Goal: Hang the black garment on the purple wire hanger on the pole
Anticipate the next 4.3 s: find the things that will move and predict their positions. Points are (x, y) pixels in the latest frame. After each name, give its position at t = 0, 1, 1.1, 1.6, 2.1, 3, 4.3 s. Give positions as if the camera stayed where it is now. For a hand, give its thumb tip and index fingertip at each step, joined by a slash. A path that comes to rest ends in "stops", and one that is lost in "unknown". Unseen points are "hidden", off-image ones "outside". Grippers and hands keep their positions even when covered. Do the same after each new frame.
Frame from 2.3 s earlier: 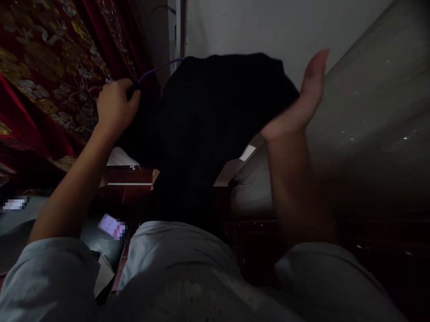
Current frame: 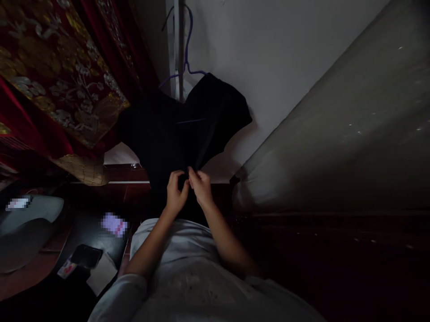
black garment: (185, 134) (169, 130) (170, 130) (175, 133) (190, 160) (187, 183) (183, 162)
purple wire hanger: (185, 73) (185, 73) (185, 73) (185, 73) (185, 73) (185, 73) (200, 77)
left hand: (184, 180)/(183, 176) (190, 159)/(187, 159) (186, 128)/(184, 114) (108, 64)/(110, 69) (138, 148)/(146, 152) (184, 157)/(179, 143) (141, 141)/(142, 144)
right hand: (189, 167)/(191, 180) (204, 64)/(200, 81) (192, 80)/(191, 102) (189, 127)/(191, 137) (224, 156)/(224, 161) (182, 168)/(183, 168) (219, 116)/(230, 123)

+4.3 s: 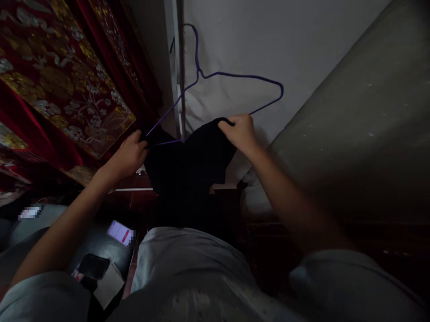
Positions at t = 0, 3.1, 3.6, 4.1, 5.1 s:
black garment: (188, 170) (159, 180) (169, 122) (189, 142) (185, 142)
purple wire hanger: (202, 89) (121, 132) (173, 54) (175, 97) (175, 97)
left hand: (147, 150)/(148, 153) (124, 135)/(134, 130) (150, 163)/(159, 150) (181, 180)/(181, 179) (185, 189)/(187, 185)
right hand: (222, 124)/(233, 130) (198, 137)/(200, 147) (244, 79)/(229, 92) unknown

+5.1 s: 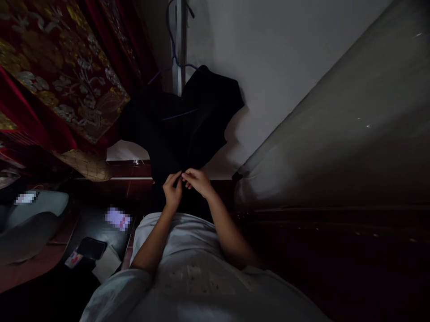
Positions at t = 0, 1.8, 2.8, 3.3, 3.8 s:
black garment: (183, 130) (206, 151) (201, 168) (191, 161) (183, 156)
purple wire hanger: (175, 70) (175, 70) (175, 70) (175, 70) (182, 80)
left hand: (180, 177)/(183, 174) (187, 154)/(185, 161) (171, 176)/(163, 172) (167, 184)/(156, 190) (146, 141)/(140, 145)
right hand: (180, 174)/(185, 178) (236, 145)/(235, 158) (220, 142)/(226, 147) (198, 110)/(197, 113) (212, 104)/(220, 112)

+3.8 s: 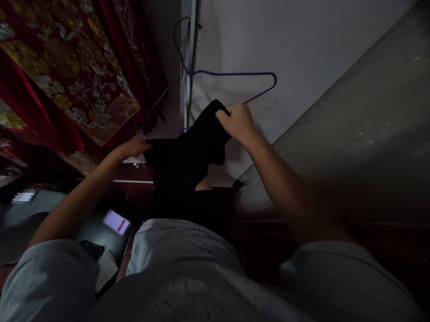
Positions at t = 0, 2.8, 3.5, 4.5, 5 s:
black garment: (188, 161) (183, 118) (179, 140) (190, 134) (189, 133)
purple wire hanger: (191, 88) (221, 45) (199, 75) stops
left hand: (151, 144)/(146, 148) (126, 143)/(151, 147) (164, 176)/(159, 172) (188, 180)/(185, 173) (185, 178)/(181, 172)
right hand: (219, 112)/(227, 120) (231, 106)/(246, 78) (188, 163)/(189, 170) (185, 169)/(190, 177) (184, 176)/(187, 180)

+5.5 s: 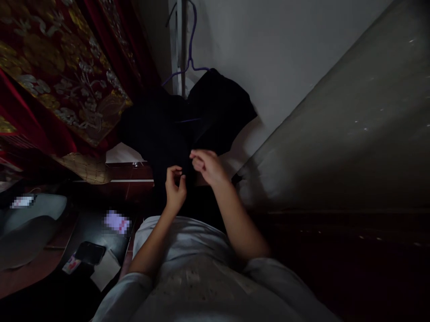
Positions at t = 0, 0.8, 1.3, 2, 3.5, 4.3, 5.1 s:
black garment: (185, 132) (188, 132) (179, 138) (195, 167) (188, 165) (192, 157) (194, 147)
purple wire hanger: (189, 70) (189, 70) (189, 70) (189, 70) (189, 70) (211, 75) (186, 72)
left hand: (184, 175)/(181, 170) (199, 102)/(189, 101) (112, 146)/(116, 145) (176, 153)/(174, 156) (153, 168)/(140, 167) (145, 137)/(139, 127) (150, 92)/(147, 86)
right hand: (191, 146)/(193, 155) (192, 91)/(199, 109) (192, 151)/(194, 158) (225, 161)/(227, 165) (208, 111)/(207, 111) (234, 113)/(248, 120) (258, 94)/(255, 110)

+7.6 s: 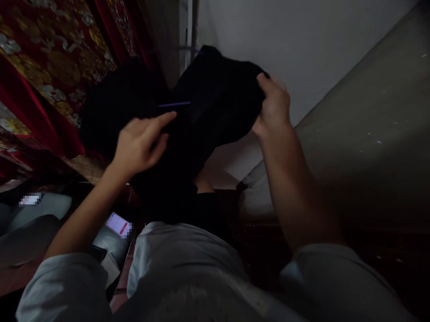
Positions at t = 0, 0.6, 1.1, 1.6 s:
black garment: (178, 121) (192, 139) stops
purple wire hanger: (181, 58) (185, 85) stops
left hand: (165, 137)/(173, 114) (180, 185)/(179, 186) (183, 189)/(176, 182) (190, 190)/(181, 183)

